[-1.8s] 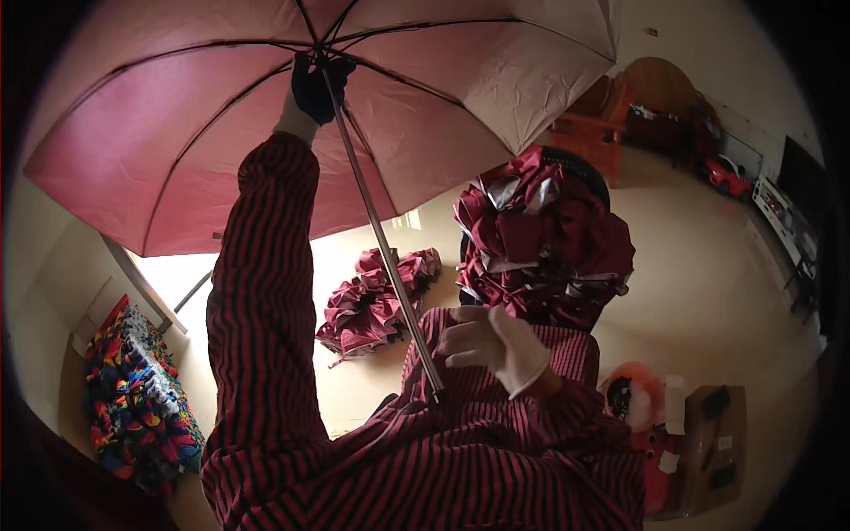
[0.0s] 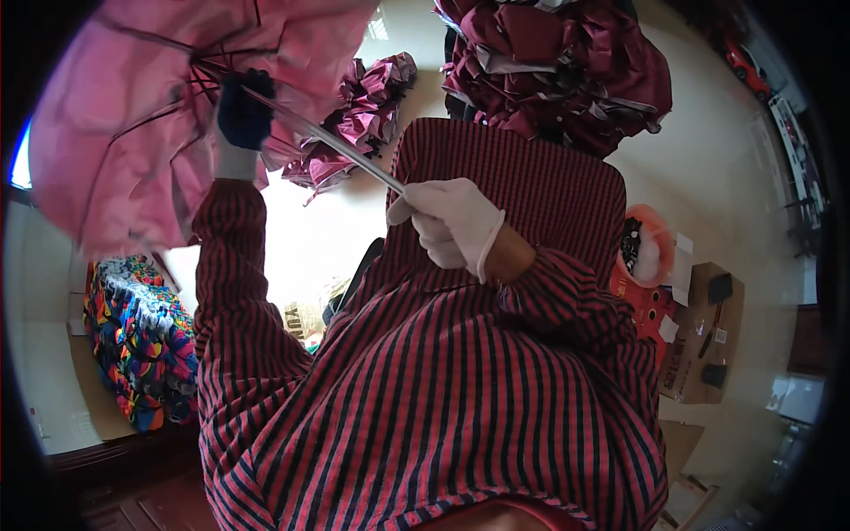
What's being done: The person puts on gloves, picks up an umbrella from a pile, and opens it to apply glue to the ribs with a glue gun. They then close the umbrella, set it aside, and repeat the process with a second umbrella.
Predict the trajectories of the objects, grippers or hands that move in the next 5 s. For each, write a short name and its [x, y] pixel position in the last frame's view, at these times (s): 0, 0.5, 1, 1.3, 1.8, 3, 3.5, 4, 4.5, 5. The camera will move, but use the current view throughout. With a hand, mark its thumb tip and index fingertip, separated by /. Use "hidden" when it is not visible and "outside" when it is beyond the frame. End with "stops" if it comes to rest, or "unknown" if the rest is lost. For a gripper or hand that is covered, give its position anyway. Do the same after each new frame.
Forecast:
maroon folding umbrella with silver lining: [206, 93] [309, 116] [305, 132] [300, 114] [430, 111] [258, 167] stops
left hand: [223, 85]/[242, 74] [304, 255]/[298, 232] [334, 169]/[333, 158] [315, 133]/[317, 123] [485, 187]/[472, 161] [528, 263]/[531, 250] [485, 194]/[497, 183] [524, 239]/[533, 214] [548, 157]/[553, 131] [536, 225]/[537, 216]
right hand: [413, 194]/[399, 219] [469, 186]/[454, 205] [422, 242]/[414, 231] [559, 169]/[536, 146] [477, 159]/[500, 118] [623, 123]/[555, 59] [568, 91]/[416, 121] [616, 31]/outside [649, 87]/[586, 20] [638, 60]/[584, 5]

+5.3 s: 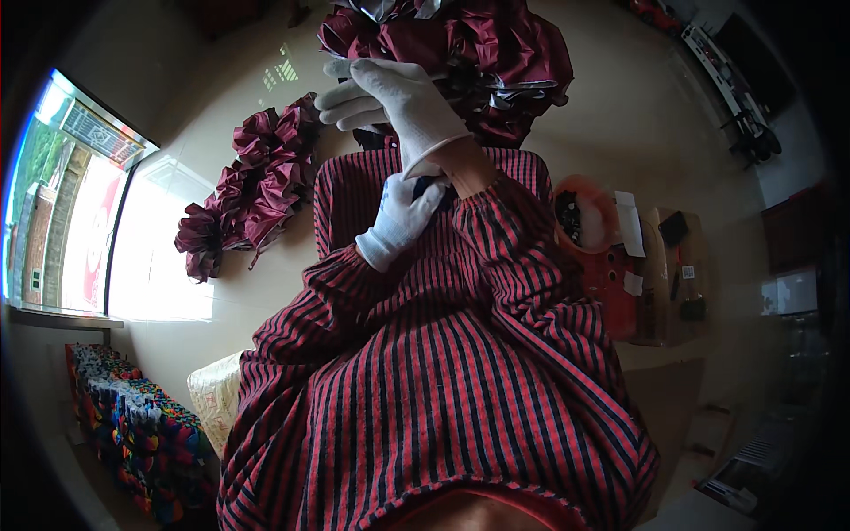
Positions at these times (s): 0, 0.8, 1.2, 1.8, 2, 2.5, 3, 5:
maroon folding umbrella with silver lining: outside outside outside outside outside outside outside [264, 109]
left hand: [441, 185]/[442, 181] [436, 194]/[426, 192] [377, 121]/[398, 92] [400, 133]/[426, 119] [421, 146]/[428, 142] [422, 168]/[419, 153] [393, 136]/[391, 118] [345, 160]/[342, 133]
right hand: [360, 57]/[333, 68] [433, 38]/[411, 44] [455, 50]/[373, 38] [367, 109]/[371, 74] [358, 100]/[363, 75] [392, 7]/outside outside [348, 123]/[350, 170]

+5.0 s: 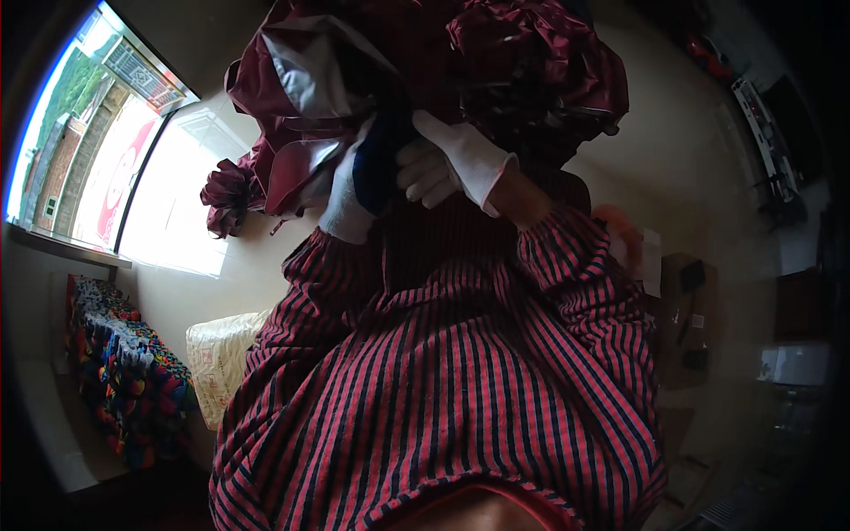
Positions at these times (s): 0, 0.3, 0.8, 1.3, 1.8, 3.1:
maroon folding umbrella with silver lining: [332, 86] [342, 95] [260, 85] [281, 93] [291, 63] [193, 144]
left hand: [402, 151]/[403, 125] [359, 127]/[366, 159] [306, 72]/[309, 67] [306, 94]/[308, 90] [284, 88]/[287, 87] [209, 144]/[216, 141]
right hand: [414, 117]/[408, 162] [377, 120]/[380, 155] [340, 134]/[354, 161] [366, 194]/[385, 219] [394, 224]/[420, 252] [345, 251]/[372, 266]

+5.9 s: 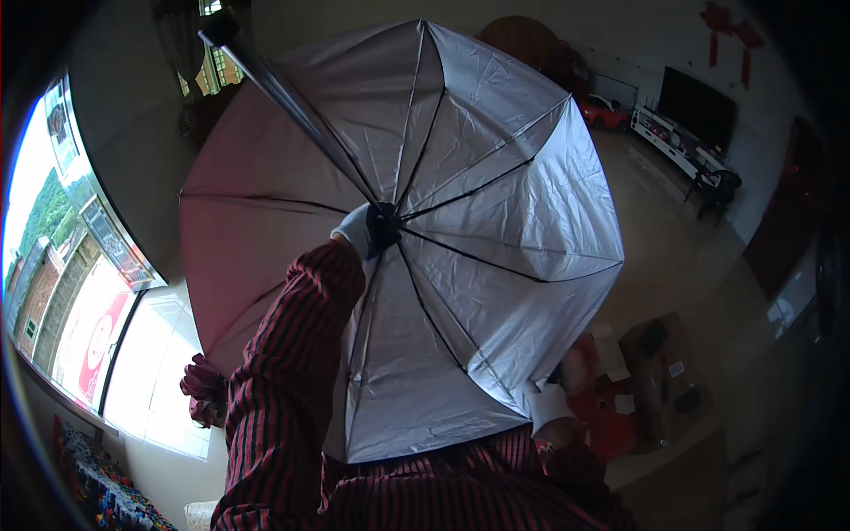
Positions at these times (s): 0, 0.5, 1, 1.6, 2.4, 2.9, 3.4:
maroon folding umbrella with silver lining: [396, 226] [323, 210] [363, 231] [379, 290] [489, 353] [468, 353] [427, 338]
left hand: [399, 230]/[394, 233] [280, 167]/[286, 171] [343, 216]/[344, 209] [345, 200]/[348, 208] [511, 424]/[523, 397] [525, 435]/[527, 427] [523, 413]/[527, 402]
right hand: [528, 389]/[530, 383] [552, 272]/[588, 247] [568, 336]/[562, 341] [550, 379]/[545, 379] [550, 427]/[550, 406] [547, 446]/[559, 422] outside

